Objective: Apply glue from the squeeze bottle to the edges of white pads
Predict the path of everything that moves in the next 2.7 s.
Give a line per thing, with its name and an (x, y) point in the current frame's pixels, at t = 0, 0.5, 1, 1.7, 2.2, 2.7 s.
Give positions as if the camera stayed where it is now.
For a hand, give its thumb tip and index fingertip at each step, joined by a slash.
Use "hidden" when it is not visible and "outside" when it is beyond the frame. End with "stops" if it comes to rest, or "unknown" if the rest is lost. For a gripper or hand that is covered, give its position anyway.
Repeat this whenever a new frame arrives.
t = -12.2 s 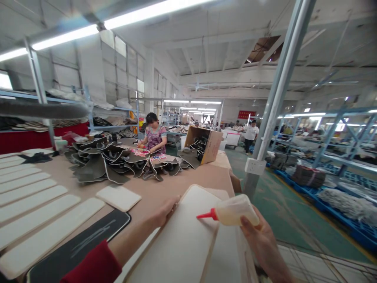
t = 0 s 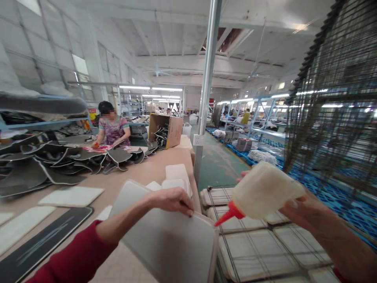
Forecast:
glue squeeze bottle with red nozzle: (264, 191) (248, 177) (230, 179) (238, 165) (233, 184) (227, 186)
white rounded rectangular pad: (168, 237) (145, 234) (151, 219) (149, 222) (155, 225) (149, 234)
left hand: (196, 221)/(187, 222) (177, 275)/(180, 276) (176, 208)/(177, 214) (173, 207)/(177, 215) (179, 211)/(182, 220) (175, 220)/(181, 228)
right hand: (292, 201)/(259, 170) (247, 188)/(244, 170) (243, 181)/(226, 164) (247, 170)/(246, 156) (246, 180)/(229, 168) (238, 182)/(222, 167)

